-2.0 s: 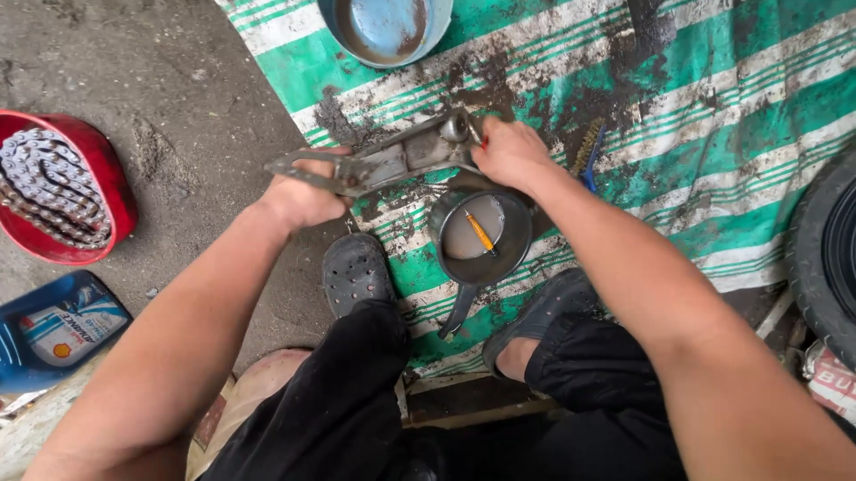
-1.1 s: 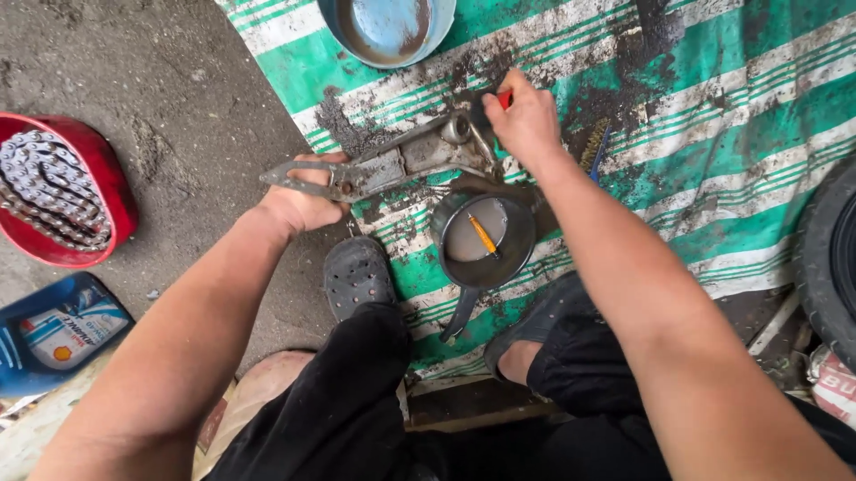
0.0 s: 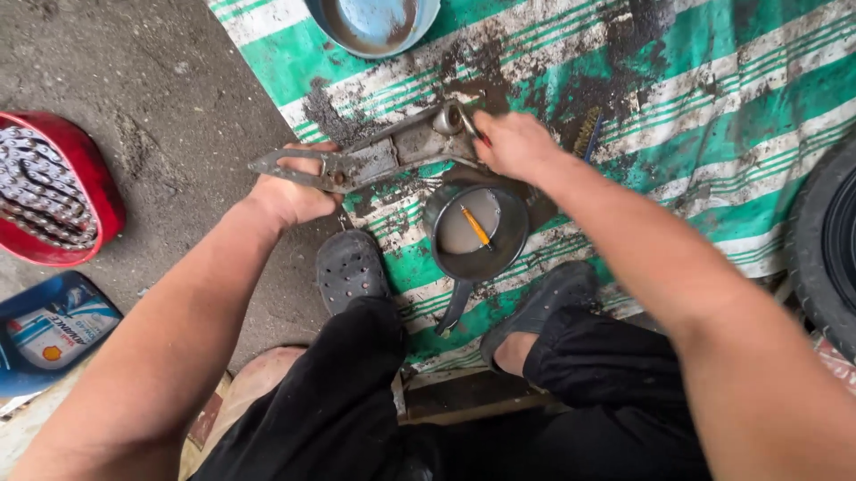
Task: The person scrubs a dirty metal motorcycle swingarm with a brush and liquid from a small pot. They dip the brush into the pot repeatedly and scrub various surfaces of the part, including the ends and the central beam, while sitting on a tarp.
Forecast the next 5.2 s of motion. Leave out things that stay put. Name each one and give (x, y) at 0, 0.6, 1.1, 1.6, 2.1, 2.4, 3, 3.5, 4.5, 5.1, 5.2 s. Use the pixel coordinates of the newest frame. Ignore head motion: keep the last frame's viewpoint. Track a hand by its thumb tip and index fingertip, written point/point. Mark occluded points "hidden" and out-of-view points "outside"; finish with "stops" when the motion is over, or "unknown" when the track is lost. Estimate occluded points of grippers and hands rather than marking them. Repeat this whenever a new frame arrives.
metal motorcycle swingarm bracket: (381, 158) (381, 155) (381, 145) (382, 150) (382, 151) (383, 153) (382, 162) (374, 145) (355, 136) (446, 126) (321, 134)
red-handled black-bristle brush: (481, 138) (452, 121) (501, 134) (509, 162) (475, 146) (480, 146) (523, 180) (418, 146) (357, 184) (265, 164) (325, 176)
left hand: (344, 188)/(333, 163) (338, 188)/(333, 170) (344, 187)/(333, 168) (347, 185)/(339, 163) (341, 187)/(333, 166) (343, 186)/(335, 167) (340, 187)/(331, 163) (342, 184)/(334, 162) (341, 169)/(341, 167) (347, 174)/(340, 167) (350, 169)/(337, 169)
right hand: (471, 139)/(481, 130) (445, 137)/(459, 134) (490, 155)/(500, 147) (500, 170)/(509, 165) (469, 149)/(478, 140) (474, 166)/(475, 156) (508, 183)/(514, 174) (405, 161)/(409, 150) (366, 163)/(369, 159) (293, 137)/(299, 129) (341, 154)/(343, 145)

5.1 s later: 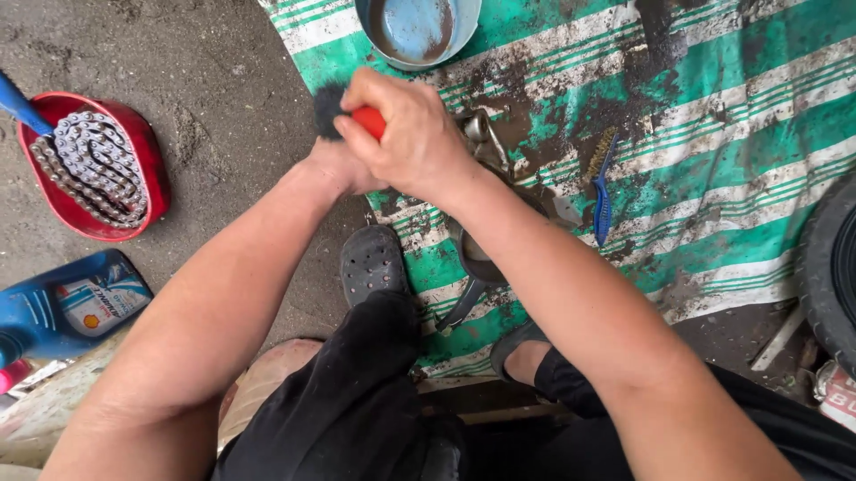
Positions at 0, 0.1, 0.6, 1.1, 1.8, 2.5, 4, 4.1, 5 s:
metal motorcycle swingarm bracket: (476, 134) (362, 134) (422, 140) (428, 148) (491, 178) (475, 122) (465, 131) (463, 131) (468, 151)
red-handled black-bristle brush: (353, 118) (392, 141) (486, 132) (542, 133) (584, 145) (626, 156) stops
left hand: (382, 172)/(376, 166) (386, 167)/(373, 168) (382, 169)/(374, 168) (385, 181)/(380, 176) (424, 225)/(420, 184) (422, 169)/(423, 145) (431, 177)/(410, 174) (427, 176)/(404, 175) (444, 189)/(420, 183)
right hand: (349, 124)/(355, 117) (385, 145)/(388, 137) (474, 148)/(478, 140) (536, 137)/(542, 126) (486, 230)/(484, 226) (501, 230)/(508, 231) (511, 238)/(513, 242) (510, 230)/(507, 234) (548, 220)/(545, 219)

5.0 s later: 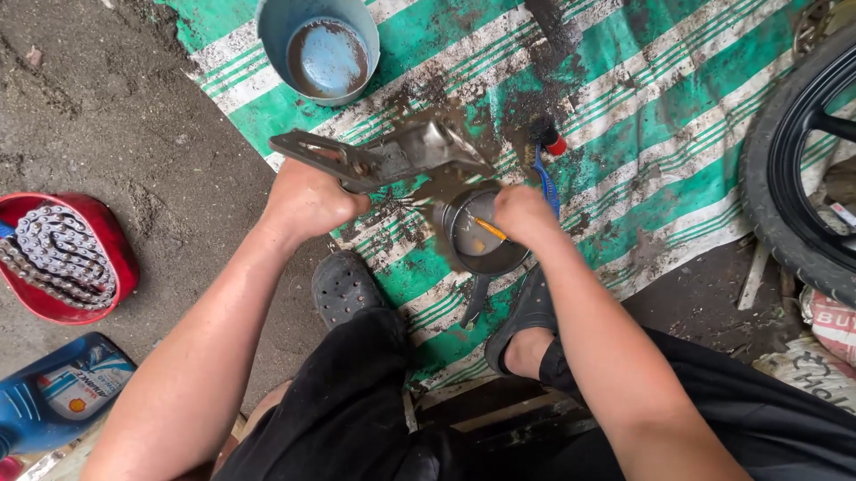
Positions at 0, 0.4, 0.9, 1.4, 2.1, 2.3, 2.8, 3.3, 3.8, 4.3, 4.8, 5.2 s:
metal motorcycle swingarm bracket: (388, 158) (399, 142) (386, 153) (400, 145) (565, 131) (545, 75) (577, 44) (654, 31) (654, 29) (699, 31) (753, 16) (744, 18)
left hand: (375, 196)/(353, 196) (375, 196)/(358, 181) (369, 193)/(346, 190) (373, 189)/(343, 192) (454, 164)/(451, 167) (460, 150)/(438, 92) (413, 98)/(378, 8) outside/(402, 26) outside/(410, 13) outside/(401, 11) outside outside/(424, 8)
right hand: (497, 209)/(494, 209) (485, 213)/(479, 210) (497, 183)/(489, 191) (518, 126)/(506, 125) (668, 115)/(655, 47) (703, 60)/(670, 65) (762, 75)/(751, 64) outside (846, 52)/(855, 23) outside outside outside

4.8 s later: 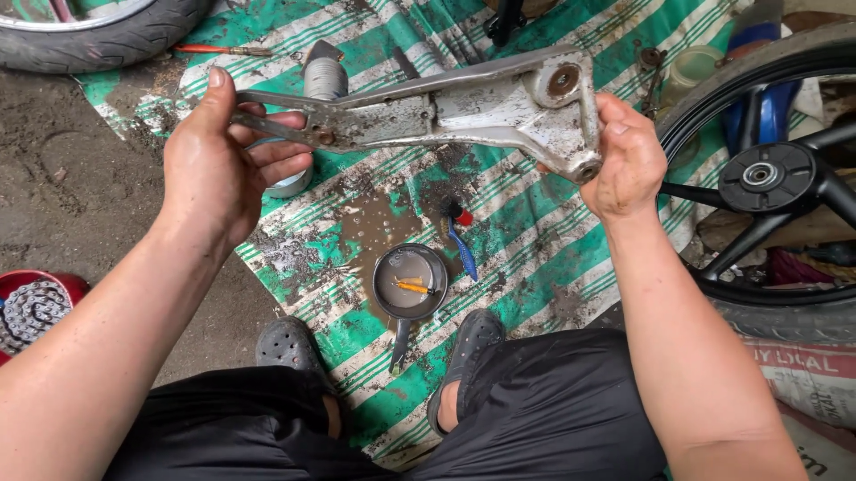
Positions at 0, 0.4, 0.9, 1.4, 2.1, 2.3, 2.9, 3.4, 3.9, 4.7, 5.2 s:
metal motorcycle swingarm bracket: (435, 111) (434, 112) (443, 112) (443, 113) (442, 114) (443, 114) (462, 108) (499, 108) (538, 127) (526, 132) (500, 161)
left hand: (217, 74)/(259, 109) (205, 68)/(259, 116) (181, 54)/(279, 94) (185, 54)/(297, 98) (187, 54)/(300, 93) (183, 53)/(298, 96) (118, 48)/(309, 78) (383, 251)/(389, 254) (411, 269)/(410, 281) (421, 268)/(405, 290) (432, 212)/(413, 197)
right hand: (610, 122)/(565, 97) (602, 116)/(560, 99) (590, 118)/(578, 105) (583, 123)/(569, 99) (582, 123)/(571, 102) (582, 123)/(571, 100) (570, 134)/(559, 111) (584, 123)/(588, 114) (618, 144)/(626, 134) (610, 147)/(614, 127) (551, 159)/(545, 139)

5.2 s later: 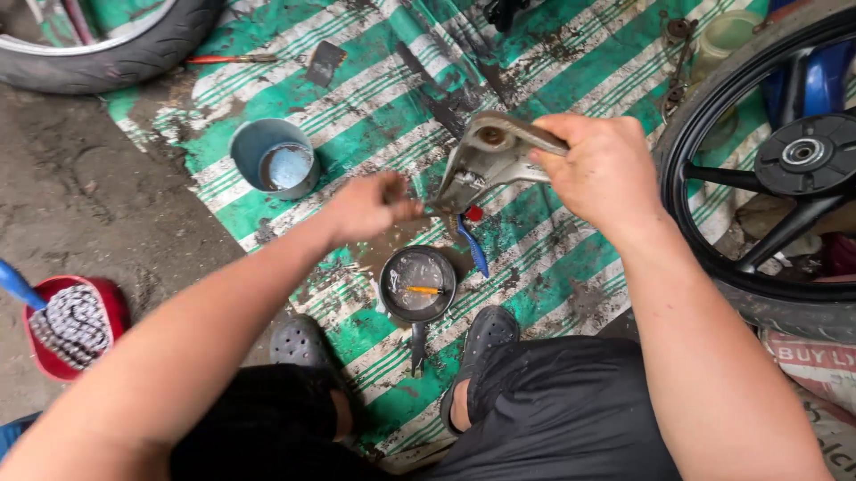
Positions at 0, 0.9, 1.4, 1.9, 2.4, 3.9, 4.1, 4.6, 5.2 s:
metal motorcycle swingarm bracket: (484, 158) (394, 202) (409, 151) (417, 167) (409, 171) (322, 136) (325, 133) (297, 177) (325, 186)
blue-handled wire brush: (472, 246) (472, 246) (472, 246) (472, 246) (472, 246) (470, 238) (472, 233) (440, 230) (376, 198)
left hand: (422, 213)/(407, 197) (380, 171)/(377, 166) (393, 179)/(392, 150) (423, 240)/(402, 129) (411, 239)/(401, 132) (350, 206)/(303, 101) (356, 201)/(306, 96) (298, 125)/(265, 111) (257, 108)/(321, 142)
right hand: (539, 152)/(531, 132) (471, 144)/(461, 120) (455, 104)/(428, 106) (459, 96)/(451, 107) (449, 78)/(414, 109) (470, 238)/(476, 235) (477, 250)/(487, 245) (457, 261)/(464, 245) (391, 245)/(387, 211)

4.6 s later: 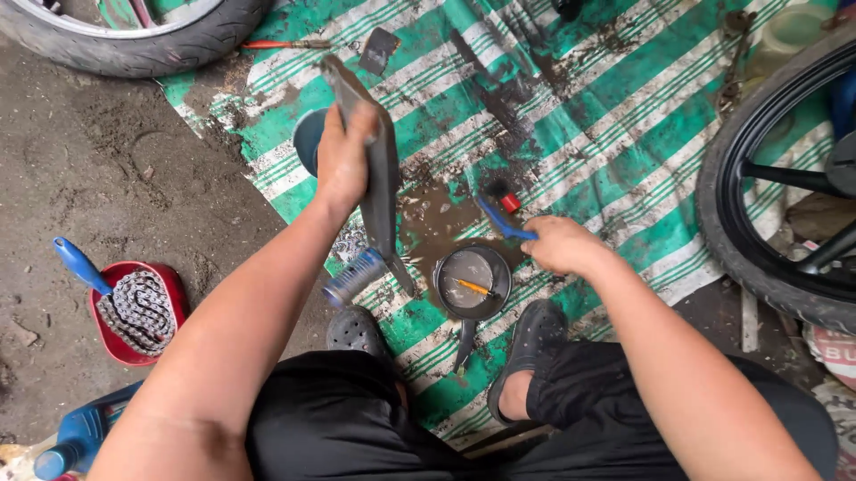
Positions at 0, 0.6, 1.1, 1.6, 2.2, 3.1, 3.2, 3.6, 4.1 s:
metal motorcycle swingarm bracket: (379, 167) (406, 177) (421, 174) (425, 160) (418, 171) (435, 166) (430, 166) (424, 166) (438, 182)
blue-handled wire brush: (502, 222) (451, 189) (456, 146) (466, 160) (451, 154) (469, 118) (481, 168) (452, 160) (473, 169)
left hand: (393, 115)/(344, 99) (352, 97)/(399, 131) (387, 100)/(411, 160) (393, 96)/(407, 154) (386, 105)/(392, 158) (406, 112)/(423, 164) (403, 112)/(420, 163) (404, 117)/(415, 167) (417, 122)/(424, 172)
right hand: (525, 254)/(527, 238) (472, 238)/(467, 204) (492, 196)/(479, 164) (486, 182)/(475, 154) (491, 196)/(477, 162) (508, 172)/(492, 140) (523, 208)/(504, 177) (493, 202)/(473, 174) (509, 206)/(491, 180)

